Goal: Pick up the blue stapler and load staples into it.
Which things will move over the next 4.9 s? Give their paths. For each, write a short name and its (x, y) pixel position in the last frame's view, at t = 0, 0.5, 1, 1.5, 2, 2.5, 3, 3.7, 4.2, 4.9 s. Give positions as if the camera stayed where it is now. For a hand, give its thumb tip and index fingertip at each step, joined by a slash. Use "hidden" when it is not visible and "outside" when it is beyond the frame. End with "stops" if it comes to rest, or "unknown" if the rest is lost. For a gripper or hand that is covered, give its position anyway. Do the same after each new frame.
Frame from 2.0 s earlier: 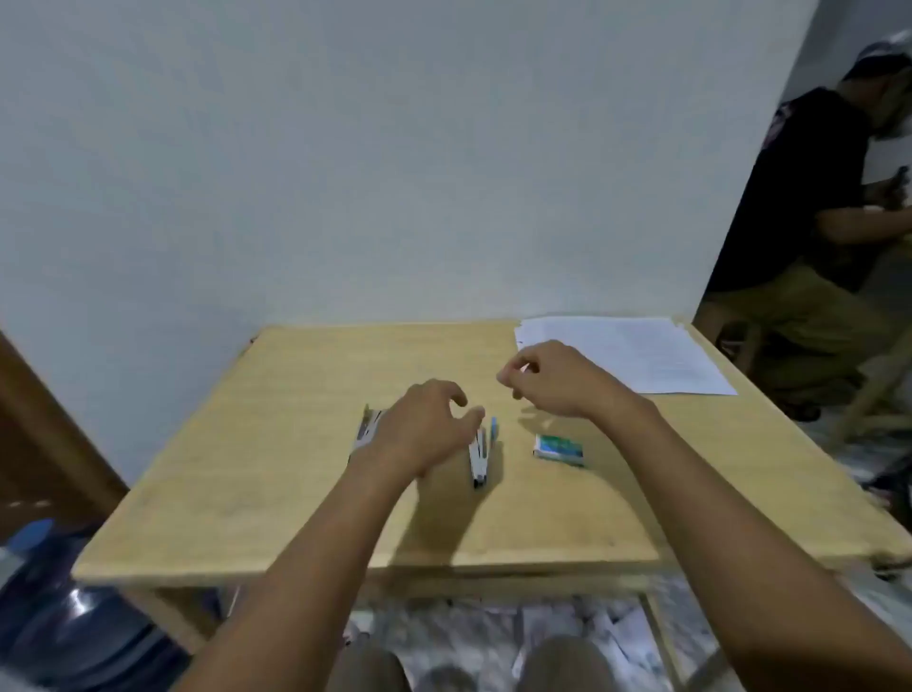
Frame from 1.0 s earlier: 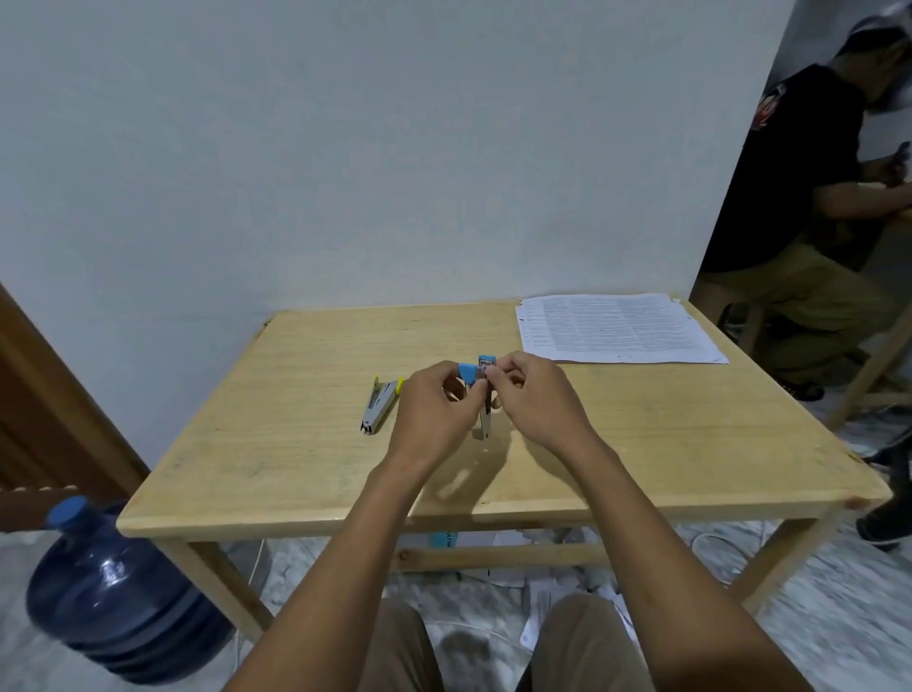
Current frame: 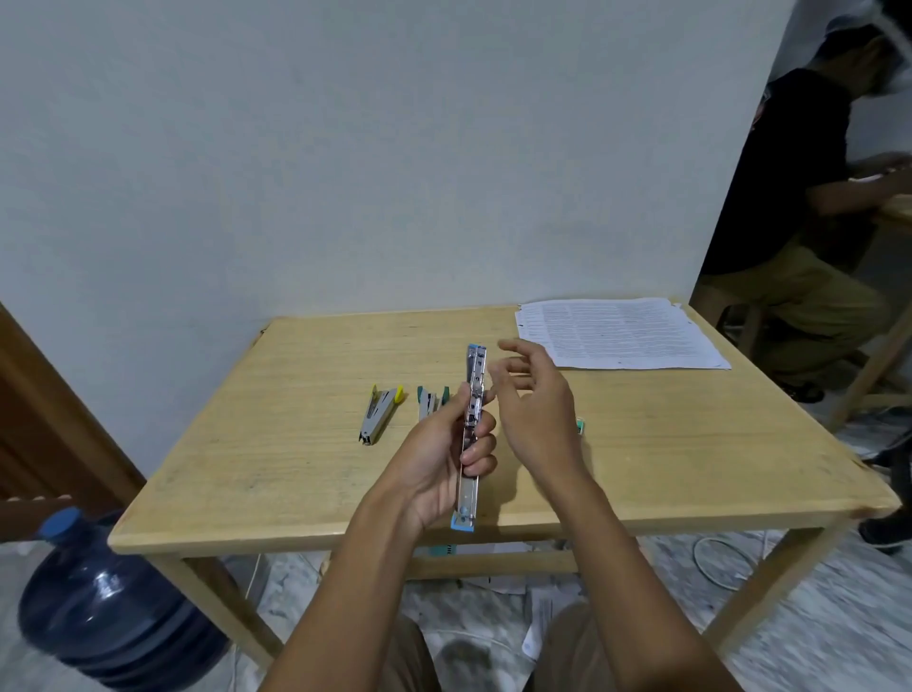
blue stapler: (470, 432) (463, 436) (457, 435) (449, 434) (458, 434) (481, 386) (471, 432) (467, 434) (436, 459) (436, 459)
green and blue staple box: (580, 427) (580, 427) (580, 427) (580, 427) (580, 427) (580, 427) (565, 425) (549, 424) (577, 437) (587, 439)
left hand: (474, 382)/(495, 398) (469, 386)/(488, 412) (456, 387)/(475, 404) (446, 386)/(464, 399) (464, 390)/(482, 406) (480, 384)/(489, 410) (473, 422)/(472, 436) (469, 423)/(456, 453) (539, 428)/(519, 400) (567, 442)/(558, 424)
right hand: (494, 361)/(494, 345) (477, 374)/(467, 366) (471, 412)/(469, 406) (485, 398)/(467, 393) (475, 389)/(451, 386) (489, 416)/(475, 396) (546, 391)/(526, 385) (536, 395)/(530, 377) (585, 437)/(570, 414) (589, 442)/(591, 419)

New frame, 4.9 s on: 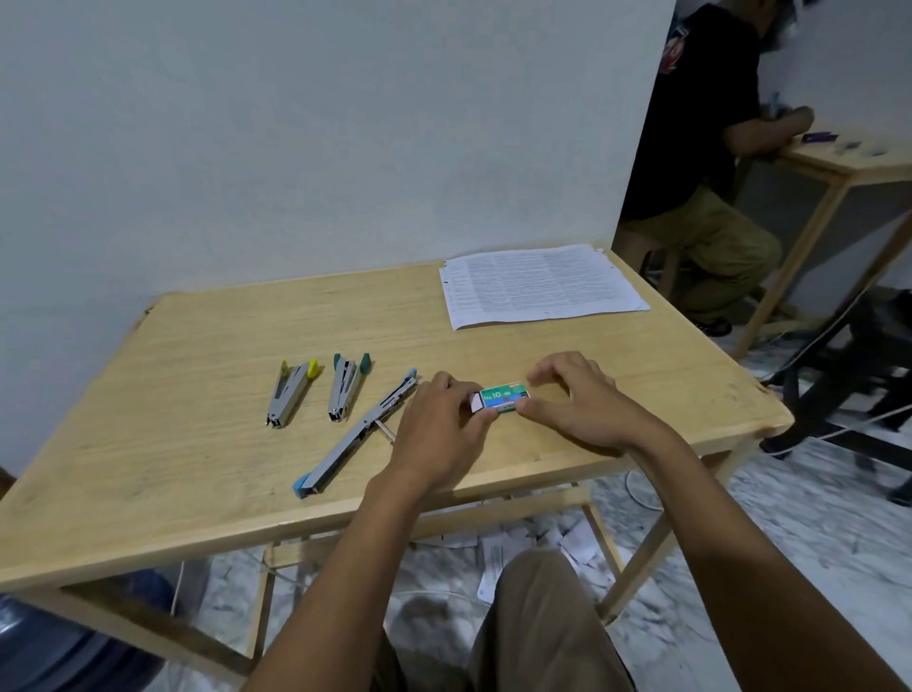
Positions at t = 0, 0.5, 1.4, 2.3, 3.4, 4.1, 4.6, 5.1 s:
blue stapler: (362, 431) (362, 431) (362, 431) (362, 431) (362, 431) (362, 431) (391, 396) (358, 418)
green and blue staple box: (500, 398) (515, 397) (502, 399) (501, 401) (492, 403) (532, 395) stops
strip of staples: hidden hidden hidden hidden (486, 394) (496, 360) (463, 369) (431, 365)
left hand: (495, 400)/(485, 382) (495, 401)/(487, 389) (494, 404)/(483, 388) (495, 404)/(483, 385) (493, 402)/(480, 379) (475, 386)/(459, 352) (382, 403)/(372, 414) (390, 368)/(398, 389)
right hand: (517, 397)/(519, 373) (531, 400)/(523, 378) (483, 404)/(481, 404) (489, 400)/(484, 394) (489, 387)/(483, 391) (500, 356)/(499, 353) (466, 365)/(458, 360) (426, 352)/(425, 341)

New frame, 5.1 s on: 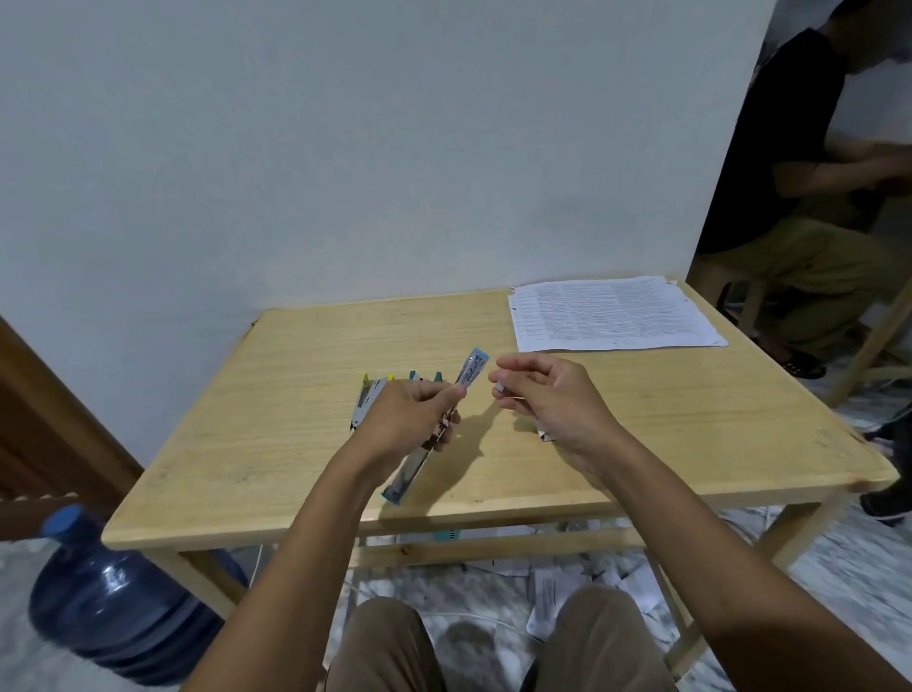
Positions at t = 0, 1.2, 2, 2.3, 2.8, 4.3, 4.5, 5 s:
blue stapler: (435, 429) (439, 449) (442, 454) (445, 454) (446, 456) (445, 468) (441, 462) (445, 458)
strip of staples: (500, 387) (459, 399) hidden hidden hidden hidden hidden hidden
left hand: (462, 387)/(469, 407) (455, 413)/(479, 417) (457, 418)/(478, 416) (459, 418)/(483, 416) (460, 421)/(481, 421) (453, 438)/(483, 436) (443, 430)/(465, 432) (451, 421)/(478, 420)
right hand: (497, 374)/(495, 364) (460, 395)/(450, 383) (473, 394)/(468, 383) (473, 404)/(464, 393) (473, 406)/(463, 388) (475, 413)/(461, 404) (459, 441)/(458, 428) (460, 425)/(456, 412)

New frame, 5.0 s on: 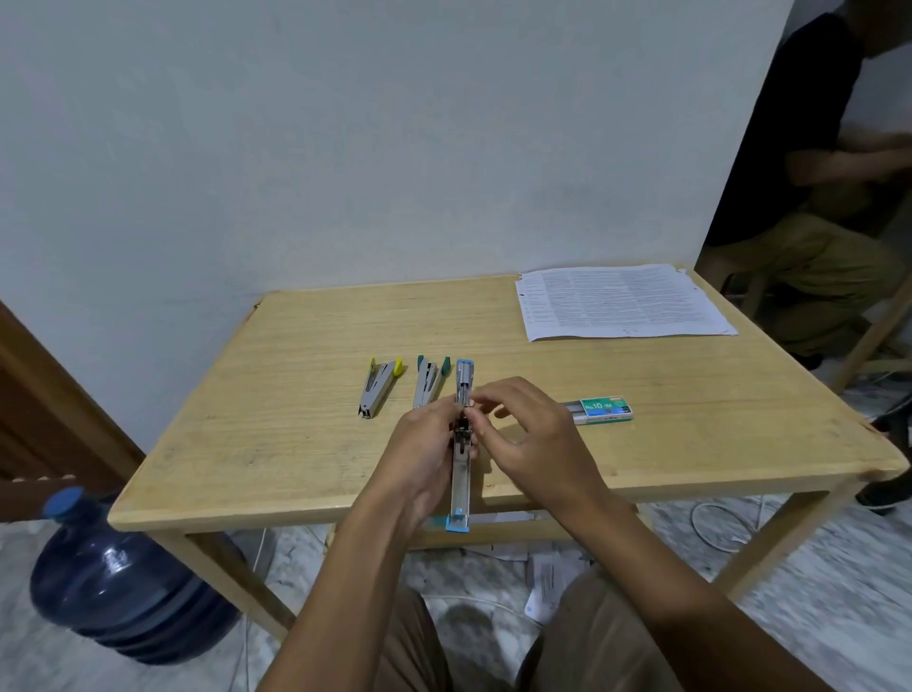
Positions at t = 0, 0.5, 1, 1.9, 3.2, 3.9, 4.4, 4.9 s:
blue stapler: (462, 442) (463, 441) (459, 444) (448, 442) (455, 455) (452, 459) (436, 419) (451, 397)
left hand: (463, 407)/(490, 406) (459, 397)/(484, 395) (454, 406)/(477, 405) (448, 409)/(469, 409) (455, 421)/(473, 420) (453, 420)/(469, 431) (429, 390)/(443, 383) (438, 401)/(455, 388)
right hand: (474, 411)/(470, 397) (465, 391)/(460, 388) (464, 407)/(462, 403) (461, 409)/(450, 410) (460, 409)/(453, 408) (465, 401)/(457, 406) (434, 479)/(441, 437) (472, 382)/(465, 366)

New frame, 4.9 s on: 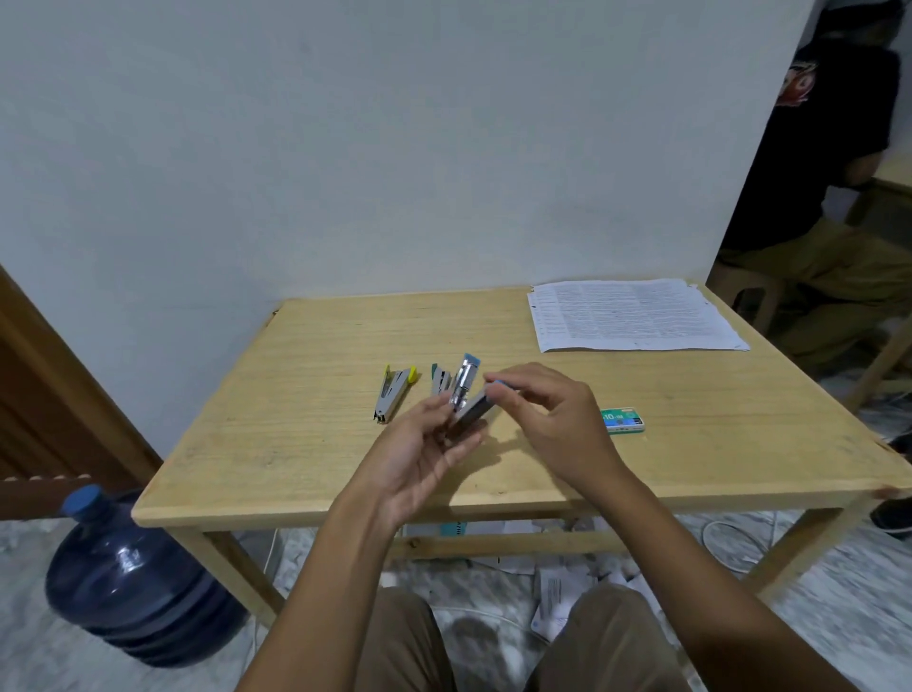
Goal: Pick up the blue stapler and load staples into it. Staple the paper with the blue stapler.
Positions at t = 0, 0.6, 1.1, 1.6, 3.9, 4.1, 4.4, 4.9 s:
blue stapler: (466, 404) (485, 420) (578, 389) (668, 363) (618, 362) (609, 320) (494, 314) (563, 314)
stack of printed paper: (633, 317) (633, 317) (633, 317) (633, 317) (425, 335) (439, 339) (463, 346) (488, 336)
left hand: (453, 408)/(469, 395) (477, 409)/(504, 406) (501, 364)/(509, 375) (591, 351)/(573, 316) (450, 354)/(456, 354) unknown
right hand: (488, 389)/(481, 374) (495, 365)/(473, 388) (577, 327)/(555, 362) (663, 301)/(647, 338) (574, 337)/(591, 363) (578, 307)/(585, 308) (471, 318)/(459, 305) (515, 305)/(524, 327)

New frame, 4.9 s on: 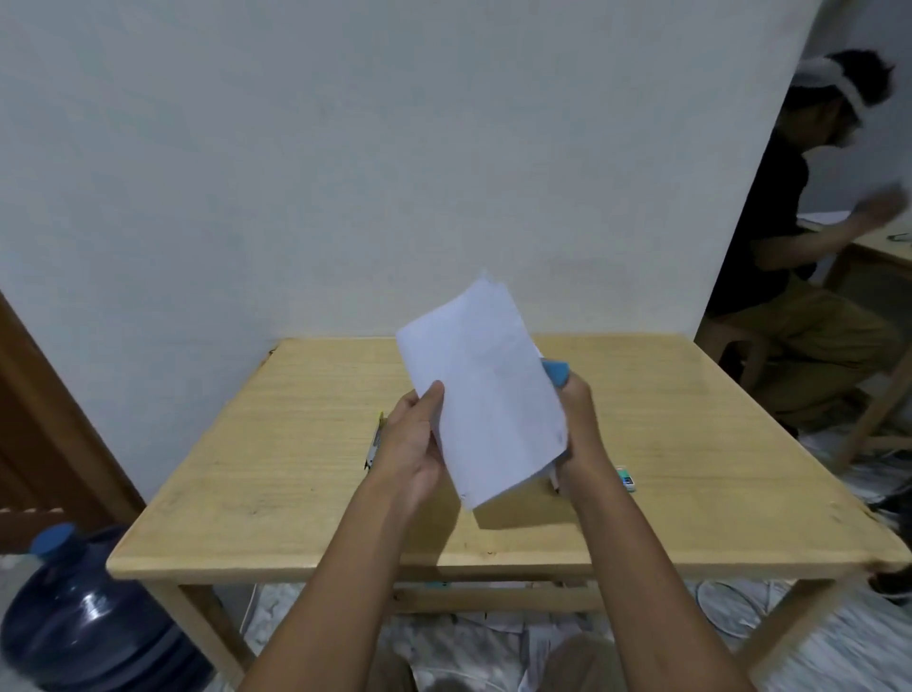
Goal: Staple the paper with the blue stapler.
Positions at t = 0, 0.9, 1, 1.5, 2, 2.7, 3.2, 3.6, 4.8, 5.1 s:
blue stapler: (556, 375) (586, 409) (590, 408) (549, 456) (518, 477) (520, 478) (507, 481) (508, 483) (526, 495) (544, 465)
stack of printed paper: (482, 390) (487, 381) (494, 370) (455, 383) (441, 395) (436, 395) (444, 403) (453, 408) (461, 418) (464, 417)
left hand: (448, 382)/(451, 388) (437, 370)/(440, 369) (425, 360)/(438, 363) (484, 400)/(491, 407) (479, 404)/(486, 420) (468, 411)/(470, 427) (484, 426)/(480, 430) (498, 439)/(496, 450) (472, 420)/(475, 441) (473, 420)/(481, 425)
right hand: (509, 363)/(518, 386) (540, 396)/(546, 405) (544, 392)/(551, 402) (528, 398)/(515, 427) (506, 420)/(487, 453) (510, 416)/(480, 428) (501, 422)/(473, 425) (507, 425)/(474, 437) (494, 428)/(483, 439) (533, 393)/(504, 437)

